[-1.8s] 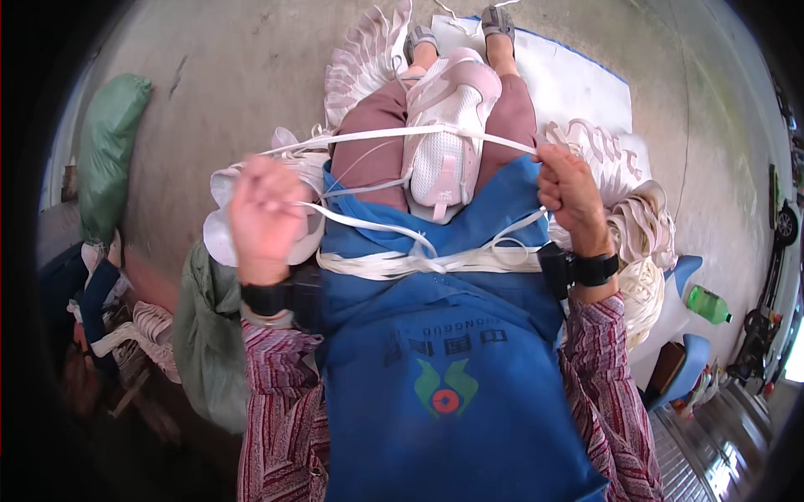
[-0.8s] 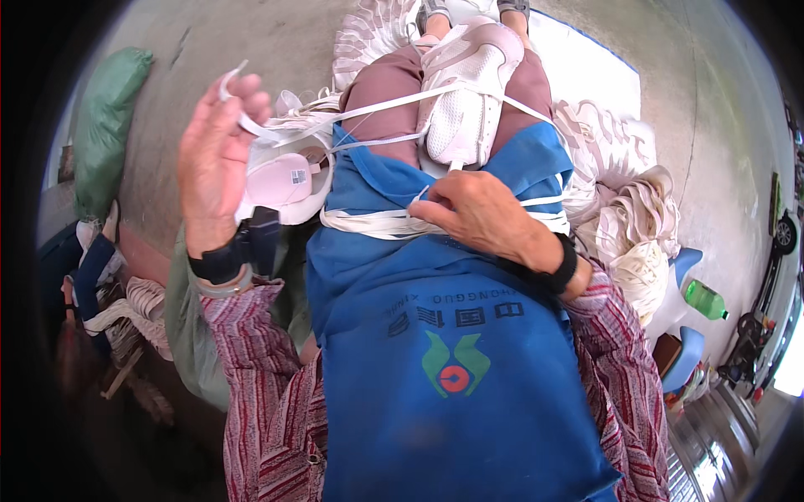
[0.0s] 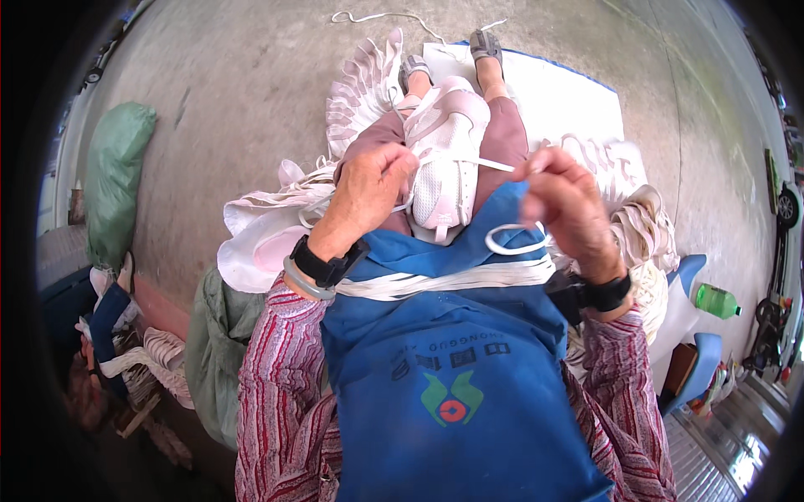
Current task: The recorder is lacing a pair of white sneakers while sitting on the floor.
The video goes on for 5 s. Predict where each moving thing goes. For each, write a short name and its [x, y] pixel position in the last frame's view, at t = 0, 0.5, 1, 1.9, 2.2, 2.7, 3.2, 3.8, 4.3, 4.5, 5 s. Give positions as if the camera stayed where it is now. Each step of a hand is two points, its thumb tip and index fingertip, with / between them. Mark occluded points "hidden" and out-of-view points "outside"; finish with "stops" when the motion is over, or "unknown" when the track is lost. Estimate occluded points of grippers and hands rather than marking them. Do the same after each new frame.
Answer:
white and pink sneaker: [445, 157] [445, 157] [443, 160] [444, 161] [442, 152] [445, 150] [449, 143] [444, 130] stops
flat white shoelace: [452, 158] [442, 158] [437, 154] [444, 157] [442, 154] [442, 139] [451, 142] [458, 142] stops
left hand: [408, 160]/[406, 166] [403, 168]/[400, 171] [408, 152]/[404, 151] [424, 144]/[417, 146] [422, 154]/[412, 153] [424, 158]/[415, 147] [430, 163]/[428, 150] [449, 169]/[451, 148] [460, 166]/[459, 148] [460, 163]/[458, 149] [457, 172]/[452, 161]
right hand: [528, 178]/[524, 176] [483, 165]/[482, 164] [478, 162]/[481, 164] [472, 155]/[476, 161] [469, 161]/[479, 171] [465, 161]/[468, 159] [460, 190]/[474, 171] [468, 179]/[470, 164] [471, 181]/[474, 166] [471, 179]/[473, 164] [468, 187]/[468, 176]

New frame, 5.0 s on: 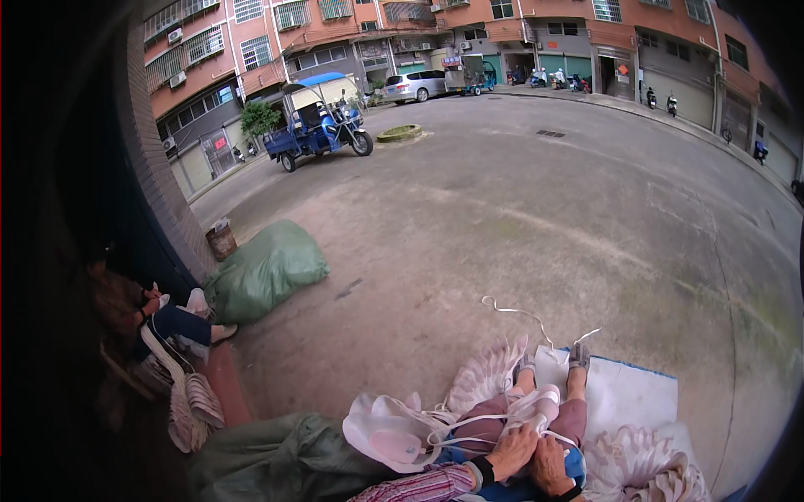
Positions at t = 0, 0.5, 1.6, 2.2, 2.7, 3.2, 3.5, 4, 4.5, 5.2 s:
white and pink sneaker: [531, 414] [531, 417] [530, 426] [527, 422] [528, 422] [525, 427] stops
flat white shoelace: [538, 427] [542, 427] [540, 426] [519, 428] [516, 426] [513, 448] [510, 480] [531, 491] [522, 476] [523, 477]
left hand: [530, 443]/[529, 436] [531, 441]/[534, 435] [511, 442]/[519, 427] [506, 432]/[514, 423] [510, 432]/[516, 422] [507, 437]/[507, 430] [536, 444]/[539, 459] outside [515, 431]/[512, 427] [507, 423]/[503, 425]
right hand: [533, 455]/[536, 448] [538, 451]/[540, 442] [493, 490]/[495, 489] [519, 439]/[524, 432] [516, 435]/[522, 433] [506, 479]/[504, 486] outside [526, 457]/[512, 469] [516, 475]/[504, 488] [513, 481]/[503, 498]

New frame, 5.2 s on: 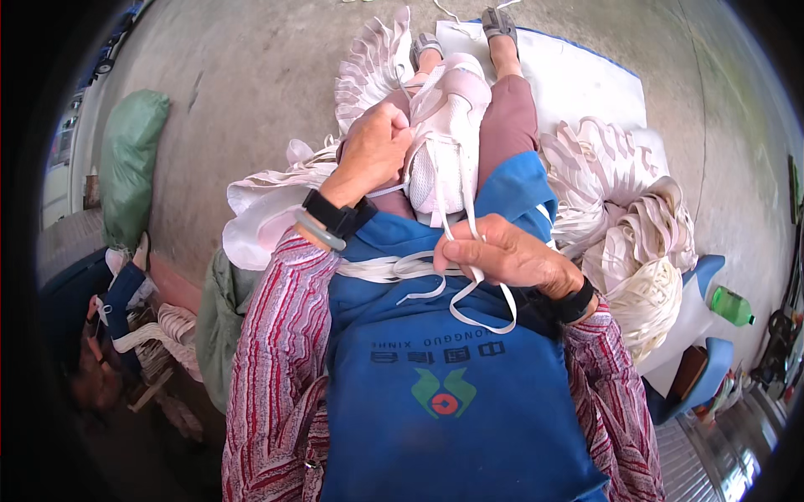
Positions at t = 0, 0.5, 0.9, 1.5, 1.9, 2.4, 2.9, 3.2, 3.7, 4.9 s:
white and pink sneaker: [446, 133] [444, 135] [440, 133] [443, 133] [441, 135] [440, 136] [436, 140] [434, 139] [434, 142] [413, 156]
flat white shoelace: [465, 220] [428, 245] [435, 229] [435, 234] [432, 235] [424, 241] [428, 239] [426, 241] [403, 232] [268, 196]
left hand: [409, 131]/[406, 134] [446, 186]/[442, 191] [445, 203]/[437, 204] [444, 201]/[434, 204] [443, 204]/[432, 206] [428, 209]/[419, 208] [427, 184]/[407, 176] [429, 188]/[410, 176] [403, 186]/[402, 201] [206, 167]/[218, 185]
right hand: [445, 245]/[444, 274] [463, 237]/[465, 238] [470, 144]/[476, 135] [476, 139]/[480, 149] [468, 139]/[474, 137] [471, 182]/[488, 161] [465, 178]/[474, 157] [465, 180]/[469, 140] [474, 182]/[476, 139] [409, 242]/[409, 232]

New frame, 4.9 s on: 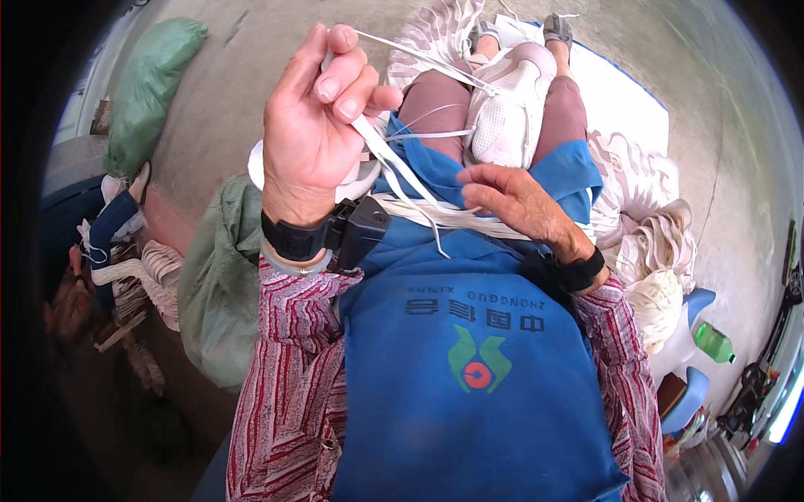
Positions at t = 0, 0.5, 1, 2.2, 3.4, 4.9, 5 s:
white and pink sneaker: [510, 108] [510, 108] [510, 108] [502, 116] [528, 106] stops
flat white shoelace: [383, 75] [366, 40] [363, 123] [279, 69] [689, 93] [498, 86] [485, 89]
left hand: [317, 30]/[344, 38] [274, 25]/[327, 71] [259, 116]/[329, 202] [139, 123]/[170, 145] [506, 89]/[522, 132] [115, 185]/[120, 200] [116, 202]/[121, 214]
right hand: [472, 187]/[465, 183] [493, 171]/[486, 172] [492, 127]/[461, 152] [491, 85]/[494, 96] unknown

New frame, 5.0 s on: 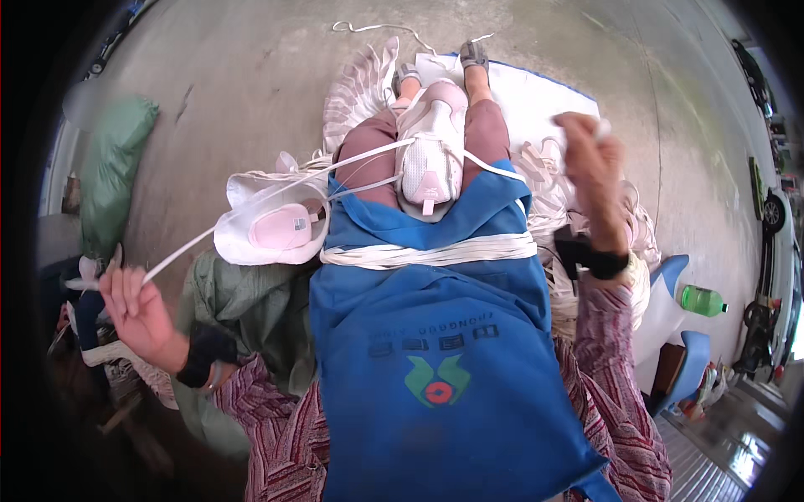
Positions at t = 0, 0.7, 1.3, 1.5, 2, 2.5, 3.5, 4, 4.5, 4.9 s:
flat white shoelace: [377, 151] [367, 162] [387, 152] [422, 141] [431, 140] [433, 140] [430, 144] [429, 143] [430, 145] [427, 156]
left hand: [106, 287]/[111, 297] [230, 184]/[238, 165] [347, 157]/[357, 164] [396, 142]/[394, 142] [418, 142]/[413, 135] [418, 140]/[415, 134] [405, 142]/[401, 133] [417, 136]/[394, 128] [418, 147]/[398, 136] [404, 184]/[400, 184]
right hand: [571, 124]/[557, 125] [450, 143]/[458, 144] [440, 137]/[445, 130] [455, 144]/[462, 147] [445, 141]/[450, 138] [453, 143]/[449, 144] [443, 135]/[444, 150] [454, 149]/[458, 152] [445, 169]/[450, 161] [445, 179]/[444, 149]

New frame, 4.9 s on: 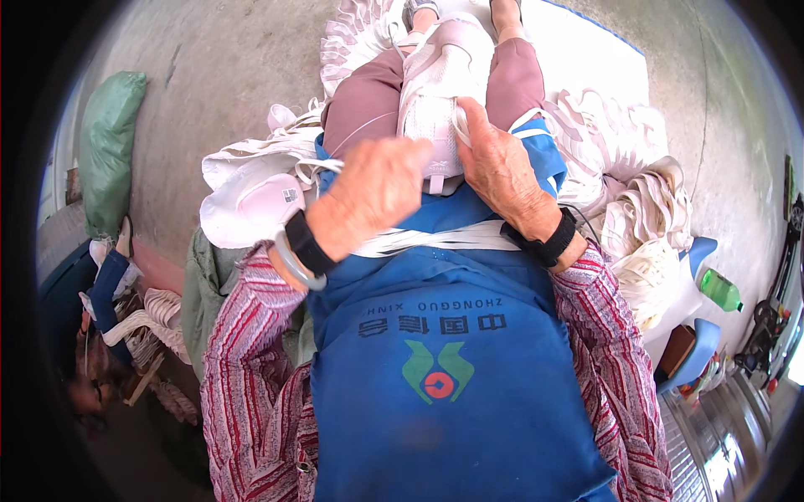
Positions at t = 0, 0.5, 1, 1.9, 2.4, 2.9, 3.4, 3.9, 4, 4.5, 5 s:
flat white shoelace: [440, 113] [419, 181] [392, 200] [393, 205] [365, 204] [491, 381] [562, 287] [512, 260] [453, 211] [442, 202] [481, 204]
left hand: [410, 150]/[405, 149] [388, 154]/[398, 146] [391, 194]/[412, 184] [383, 211]/[398, 190] [415, 257]/[423, 246] [470, 389]/[496, 366] [436, 115]/[475, 164] [410, 139]/[419, 147] [403, 144]/[395, 143] [422, 134]/[397, 112] [402, 145]/[418, 166]
right hand: [463, 140]/[463, 103] [436, 198]/[442, 185] [416, 203]/[407, 208] [410, 233]/[410, 204] [429, 248]/[422, 230] [744, 446]/[723, 418] unknown

